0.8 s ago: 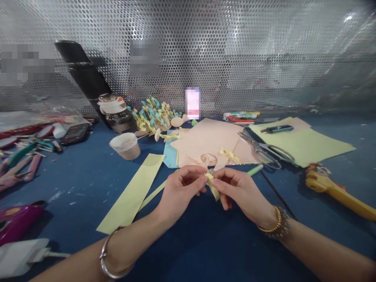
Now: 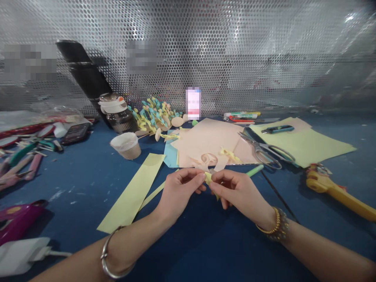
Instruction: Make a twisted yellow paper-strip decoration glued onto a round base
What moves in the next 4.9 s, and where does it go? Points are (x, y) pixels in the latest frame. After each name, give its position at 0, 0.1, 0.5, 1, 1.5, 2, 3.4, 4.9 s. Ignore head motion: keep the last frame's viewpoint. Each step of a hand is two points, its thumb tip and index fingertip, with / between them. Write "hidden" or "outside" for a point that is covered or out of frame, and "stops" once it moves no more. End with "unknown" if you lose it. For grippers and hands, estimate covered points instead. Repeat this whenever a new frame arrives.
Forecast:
right hand: (209, 184)/(210, 187) (209, 185)/(210, 188) (210, 183)/(212, 188) (211, 181)/(213, 186) (211, 182)/(212, 187) (213, 174)/(208, 179) (210, 181)/(210, 185) (211, 180)/(211, 184)

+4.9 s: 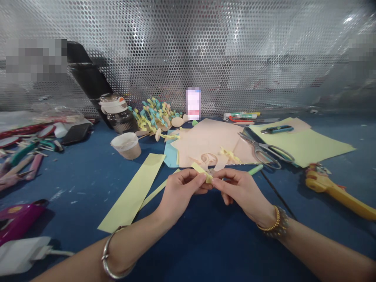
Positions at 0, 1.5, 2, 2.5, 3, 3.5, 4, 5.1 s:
left hand: (207, 175)/(207, 182) (208, 176)/(211, 178) (206, 175)/(210, 174) (209, 178)/(208, 179) stops
right hand: (211, 180)/(211, 183) (212, 180)/(212, 184) (212, 178)/(214, 184) (212, 180)/(213, 183) (213, 180)/(211, 179) (211, 184)/(209, 175) stops

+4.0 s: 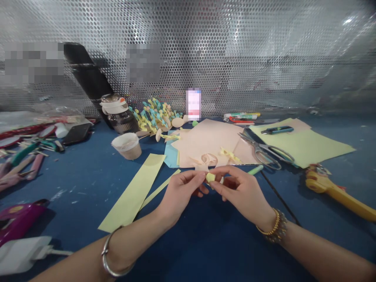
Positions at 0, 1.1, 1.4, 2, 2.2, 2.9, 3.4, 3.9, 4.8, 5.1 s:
left hand: (206, 174)/(210, 179) (209, 177)/(209, 181) (208, 176)/(209, 182) (206, 173)/(207, 181) (207, 174)/(207, 181) (206, 174)/(206, 181) (208, 176)/(207, 182) (208, 177)/(207, 171) (207, 175)/(206, 177) (206, 175)/(206, 176)
right hand: (212, 183)/(210, 175) (211, 184)/(210, 175) (212, 181)/(211, 180) (210, 181)/(208, 184) (210, 181)/(208, 185) (210, 180)/(206, 180) (209, 184)/(208, 186) (209, 183)/(211, 188) (210, 181)/(208, 185) (209, 180)/(207, 184)

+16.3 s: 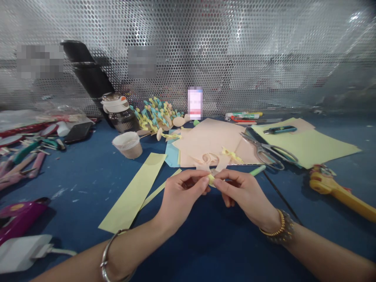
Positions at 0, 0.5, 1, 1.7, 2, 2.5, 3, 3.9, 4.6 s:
left hand: (208, 178)/(211, 176) (210, 178)/(211, 175) (210, 180)/(212, 177) (210, 180)/(213, 177) (211, 179)/(213, 175) (210, 178)/(211, 175) (212, 186)/(215, 172) (211, 186)/(215, 173) (215, 185)/(216, 174)

